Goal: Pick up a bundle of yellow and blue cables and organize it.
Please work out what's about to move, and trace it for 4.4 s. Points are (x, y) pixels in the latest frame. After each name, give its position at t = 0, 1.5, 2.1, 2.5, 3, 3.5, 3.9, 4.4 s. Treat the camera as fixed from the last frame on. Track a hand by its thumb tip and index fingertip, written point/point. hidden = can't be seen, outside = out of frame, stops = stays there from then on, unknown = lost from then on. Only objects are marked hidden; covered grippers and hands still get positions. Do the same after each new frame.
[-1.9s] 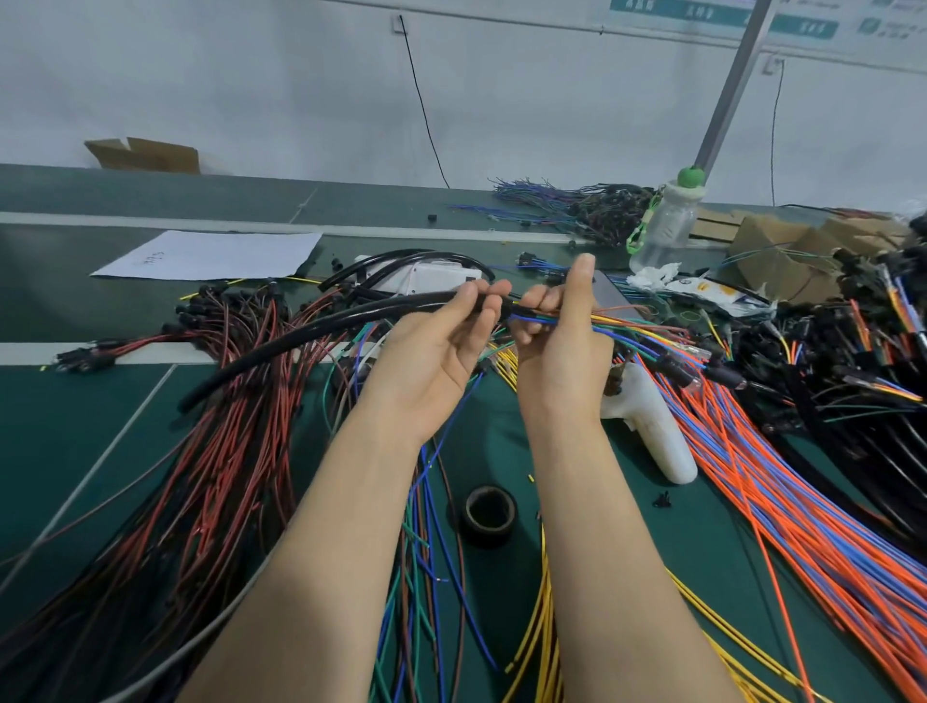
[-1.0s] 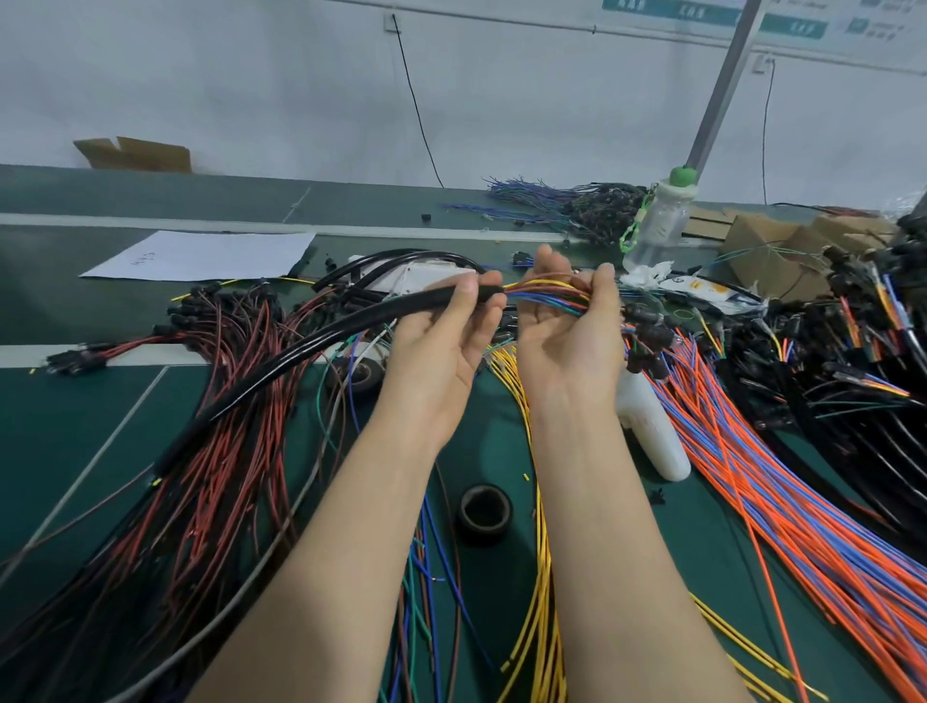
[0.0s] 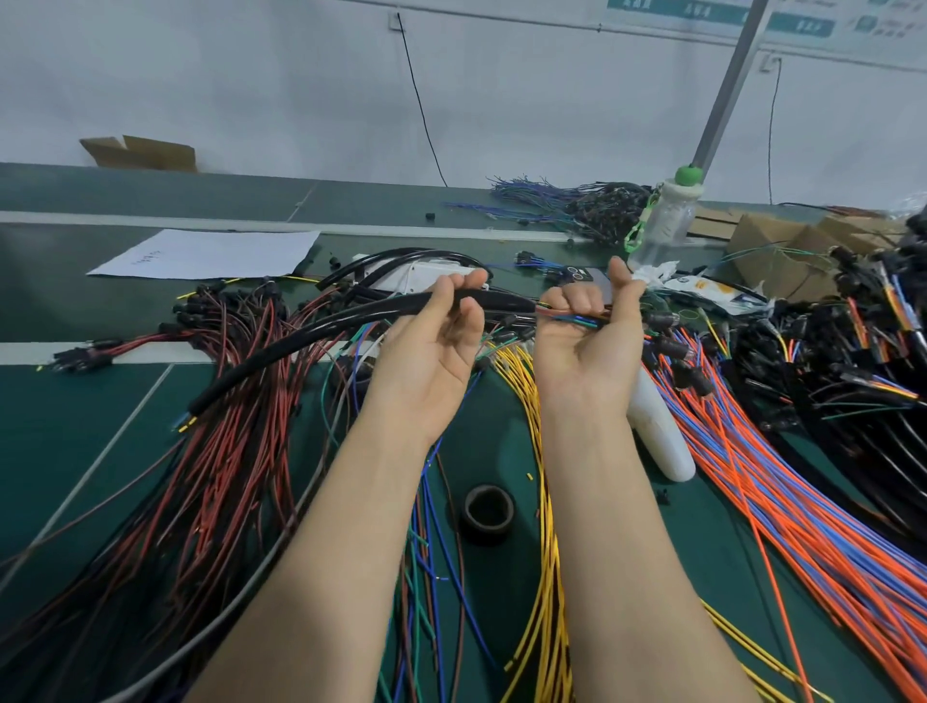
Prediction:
black-sleeved wire harness: (369, 312) (339, 304) (277, 428) (268, 482) (300, 486) (332, 458) (318, 465) (311, 475)
left hand: (451, 285)/(467, 286) (441, 271)/(465, 275) (486, 315)/(483, 326) (514, 368)/(495, 395) (523, 346)/(511, 370) (506, 327)/(493, 335) (503, 310)/(500, 341) (502, 314)/(511, 289)
right hand: (631, 275)/(612, 262) (510, 278)/(488, 279) (545, 267)/(521, 292) (591, 282)/(532, 323) (544, 278)/(500, 292) (563, 270)/(556, 285) (556, 267)/(548, 281) (550, 281)/(535, 287)

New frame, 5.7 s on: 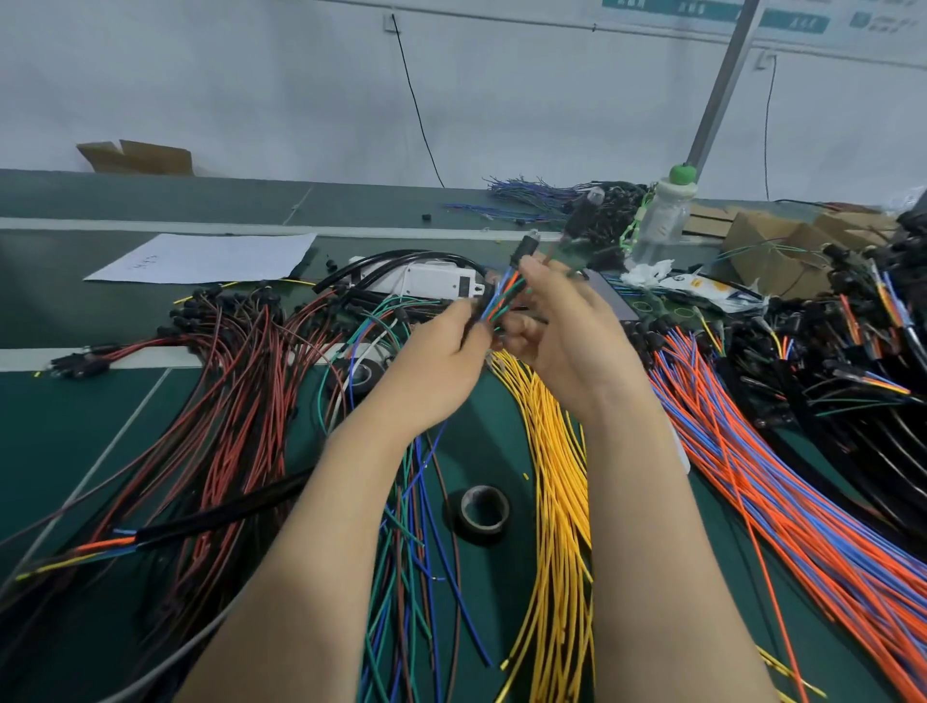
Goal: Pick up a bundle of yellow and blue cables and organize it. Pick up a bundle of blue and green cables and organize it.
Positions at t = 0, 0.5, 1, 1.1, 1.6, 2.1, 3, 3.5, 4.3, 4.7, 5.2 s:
black-sleeved wire harness: (287, 488) (291, 483) (878, 226) outside outside outside hidden hidden hidden hidden hidden
blue and green wire bundle: hidden hidden hidden hidden hidden hidden (451, 429) (438, 435) (432, 416) (475, 437) (577, 370)
left hand: (487, 316)/(497, 324) (510, 344)/(496, 382) unknown
right hand: (517, 267)/(508, 265) (553, 267)/(538, 286) (887, 91)/(851, 65) outside outside (716, 290)/(696, 282) (463, 374)/(458, 386) (424, 404)/(449, 393) (516, 292)/(462, 330) (481, 330)/(474, 318) (593, 223)/(593, 203)

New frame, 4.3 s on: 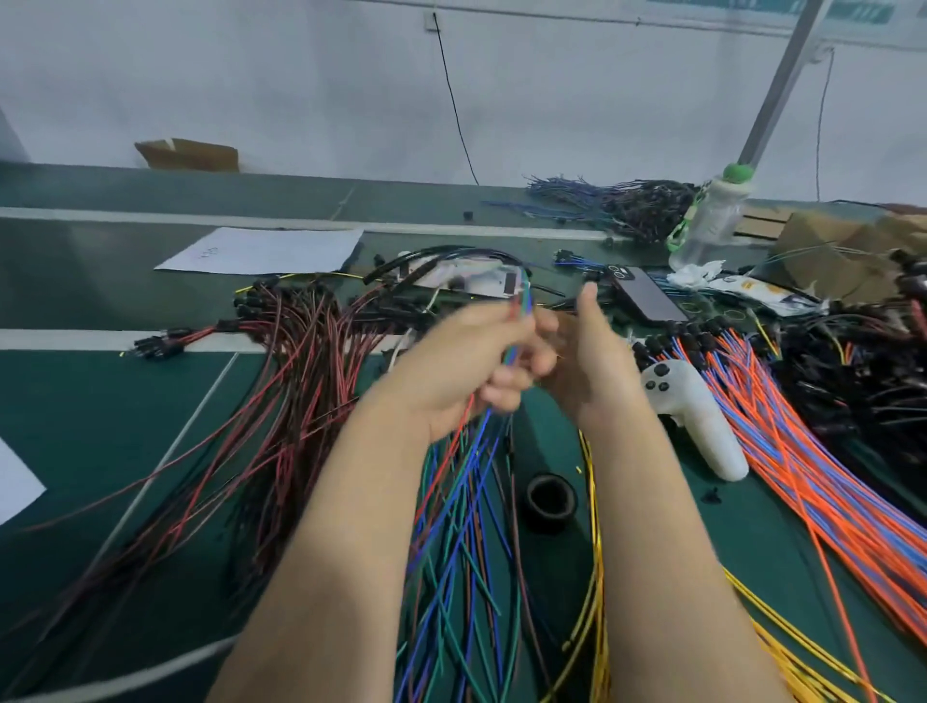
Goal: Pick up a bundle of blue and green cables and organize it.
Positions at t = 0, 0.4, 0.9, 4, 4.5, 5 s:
blue and green wire bundle: (492, 406) (532, 428) (644, 365) (485, 432) (484, 439) (479, 447)
left hand: (534, 317)/(553, 327) (569, 362)/(574, 374) (408, 326)/(432, 328) unknown
right hand: (574, 288)/(520, 323) (540, 325)/(532, 313) (667, 219)/(670, 199) (502, 365)/(504, 373) (506, 359)/(509, 356) (510, 354)/(511, 368)

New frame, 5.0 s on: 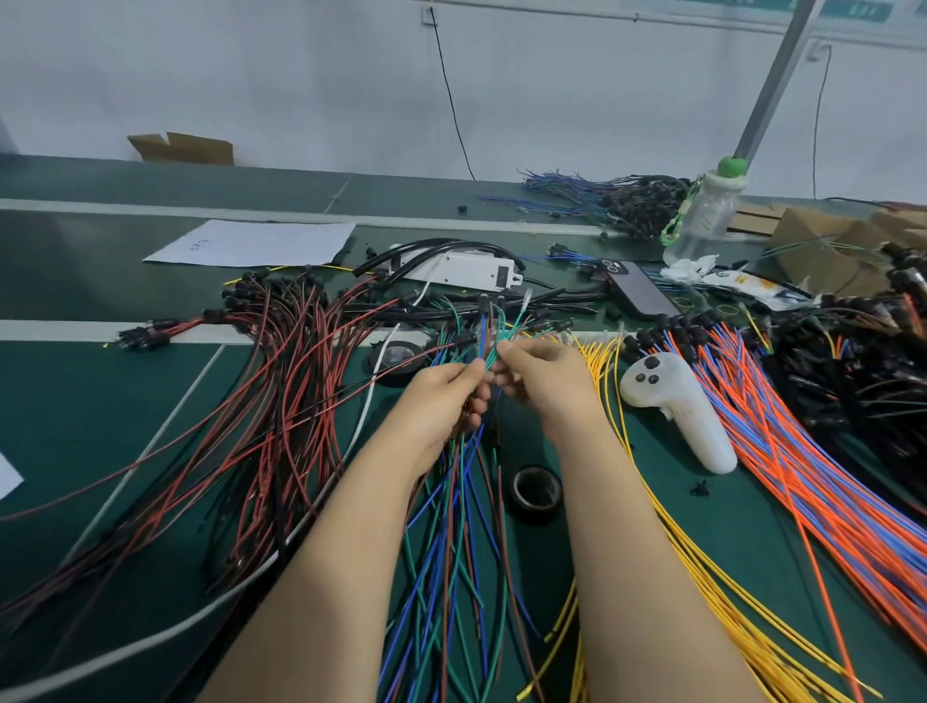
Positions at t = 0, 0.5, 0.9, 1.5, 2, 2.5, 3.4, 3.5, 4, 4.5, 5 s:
blue and green wire bundle: (466, 439) (462, 440) (464, 444) (434, 403) (389, 343) (516, 415) (478, 405) (486, 434) (492, 444) (488, 445) (487, 453)
single yellow wire: hidden hidden hidden hidden hidden hidden hidden (581, 451) (528, 454) (505, 474) (501, 475)
right hand: (499, 345)/(499, 360) (502, 355)/(513, 349) (504, 346)/(514, 362) (431, 351)/(413, 335) (466, 297)/(449, 305) (570, 268)/(581, 256) (563, 384)/(575, 392) (567, 369)/(570, 383) (495, 339)/(497, 347) (509, 325)/(515, 357) (510, 333)/(516, 345)

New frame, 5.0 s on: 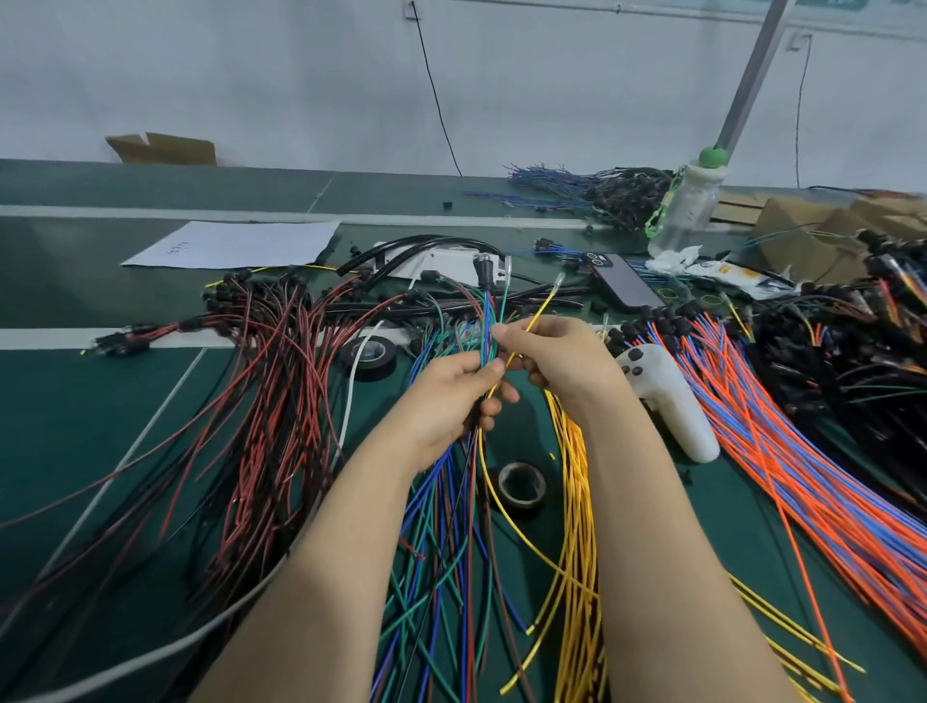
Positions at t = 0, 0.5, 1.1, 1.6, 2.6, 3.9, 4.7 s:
blue and green wire bundle: (472, 449) (459, 457) (453, 458) (451, 465) (457, 457) (450, 455) (447, 468)
single yellow wire: (487, 471) (465, 478) (460, 480) (460, 487) stops
left hand: (501, 361)/(521, 368) (490, 344)/(504, 364) (488, 345)/(504, 363) (493, 355)/(495, 384) (482, 348)/(488, 362) (479, 352)/(482, 362) (487, 351)/(506, 360)
right hand: (493, 329)/(499, 340) (505, 312)/(513, 316) (513, 315)/(548, 306) (500, 322)/(504, 329) (502, 310)/(505, 332) (505, 323)/(513, 332) (492, 322)/(508, 345)

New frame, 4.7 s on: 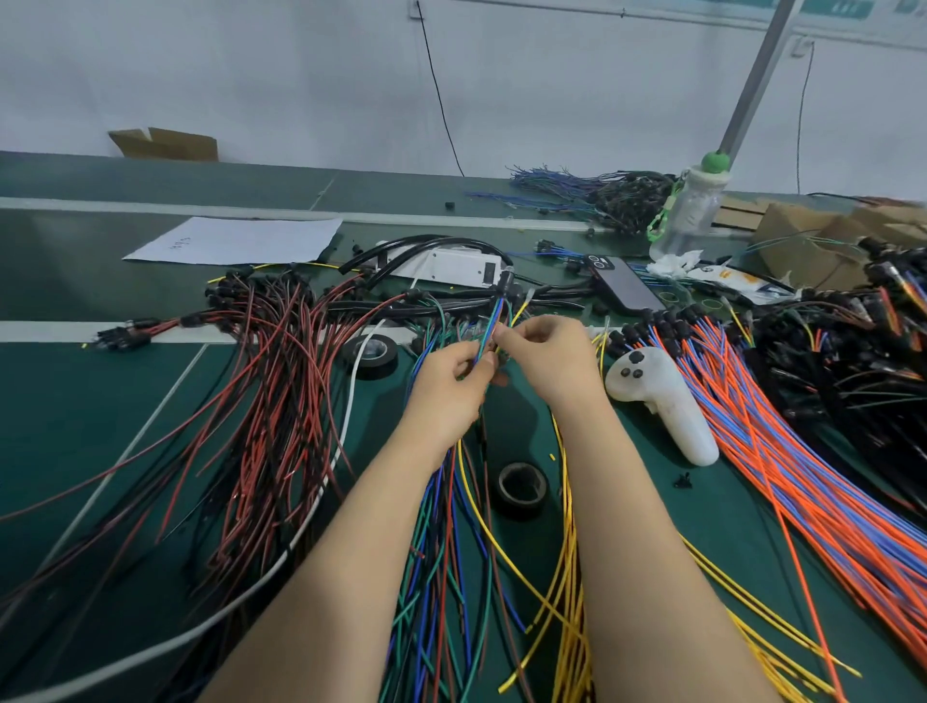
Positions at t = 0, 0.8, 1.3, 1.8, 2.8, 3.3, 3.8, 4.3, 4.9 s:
blue and green wire bundle: (448, 467) (460, 464) (452, 394) (457, 426) (467, 453) (468, 451) (470, 452) (479, 441) (440, 405)
single yellow wire: (466, 486) (473, 490) (488, 410) (484, 467) (465, 489) (465, 487) (465, 487) (472, 484) (463, 457)
orange and blue connector cable: hidden hidden hidden hidden (765, 445) (759, 438) (765, 407) (596, 398) (473, 421)
left hand: (489, 351)/(508, 360) (493, 331)/(507, 356) (407, 208)/(427, 208) (453, 292)/(465, 292) (480, 334)/(499, 340) (481, 333)/(503, 341) (482, 333)/(503, 339) (478, 327)/(499, 323) (413, 245)/(432, 246)
right hand: (494, 322)/(510, 345) (488, 329)/(488, 344) (678, 360)/(681, 354) (674, 338)/(676, 377) (683, 325)/(694, 364) (687, 329)/(690, 377) (697, 266)/(664, 323) (542, 332)/(494, 335) (555, 317)/(546, 337)

